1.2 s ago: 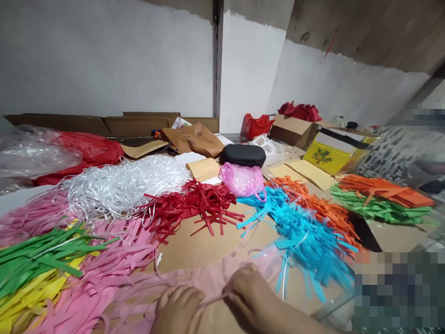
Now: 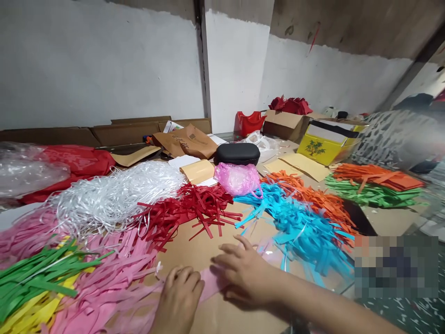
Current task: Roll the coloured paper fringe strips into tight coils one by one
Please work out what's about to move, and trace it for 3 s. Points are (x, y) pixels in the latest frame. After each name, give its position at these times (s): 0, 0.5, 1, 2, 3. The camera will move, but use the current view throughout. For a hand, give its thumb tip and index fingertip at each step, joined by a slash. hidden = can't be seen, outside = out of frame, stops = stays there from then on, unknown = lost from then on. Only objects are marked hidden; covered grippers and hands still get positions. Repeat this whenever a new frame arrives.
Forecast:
pink paper fringe strip: (210, 280) (206, 279) (207, 274) (208, 270) (211, 268)
left hand: (193, 285)/(203, 286) (190, 291)/(199, 289) (193, 275)/(189, 292) (194, 279)/(194, 282) (198, 270)/(204, 274)
right hand: (223, 283)/(218, 272) (219, 277)/(219, 276) (219, 264)/(223, 267) (220, 266)/(223, 264) (216, 265)/(215, 260)

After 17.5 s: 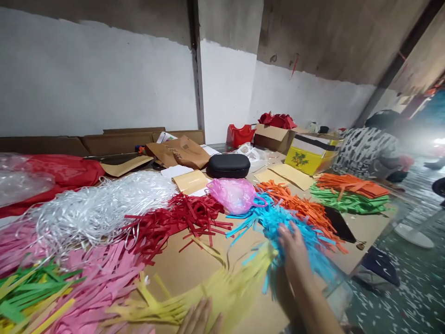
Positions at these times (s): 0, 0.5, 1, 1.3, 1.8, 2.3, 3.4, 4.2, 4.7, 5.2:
yellow paper fringe strip: (219, 297) (202, 306) (211, 294) (212, 295) (212, 291) (210, 292) (211, 283) (216, 276) (210, 282) (212, 280)
right hand: (277, 233)/(275, 223) (233, 314)/(223, 306) (231, 293)/(232, 306) (226, 278)/(225, 282) (226, 276)/(227, 280) (224, 273)/(227, 273) (225, 280)/(229, 281) (231, 272)/(228, 275) (221, 277)/(225, 277) (223, 270)/(225, 267)

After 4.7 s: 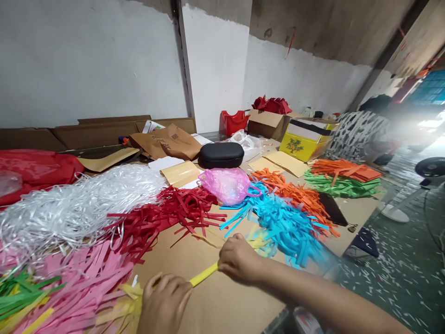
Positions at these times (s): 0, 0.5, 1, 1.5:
left hand: (189, 288)/(191, 289) (185, 282)/(192, 280) (193, 277)/(195, 281) (179, 295)/(185, 293)

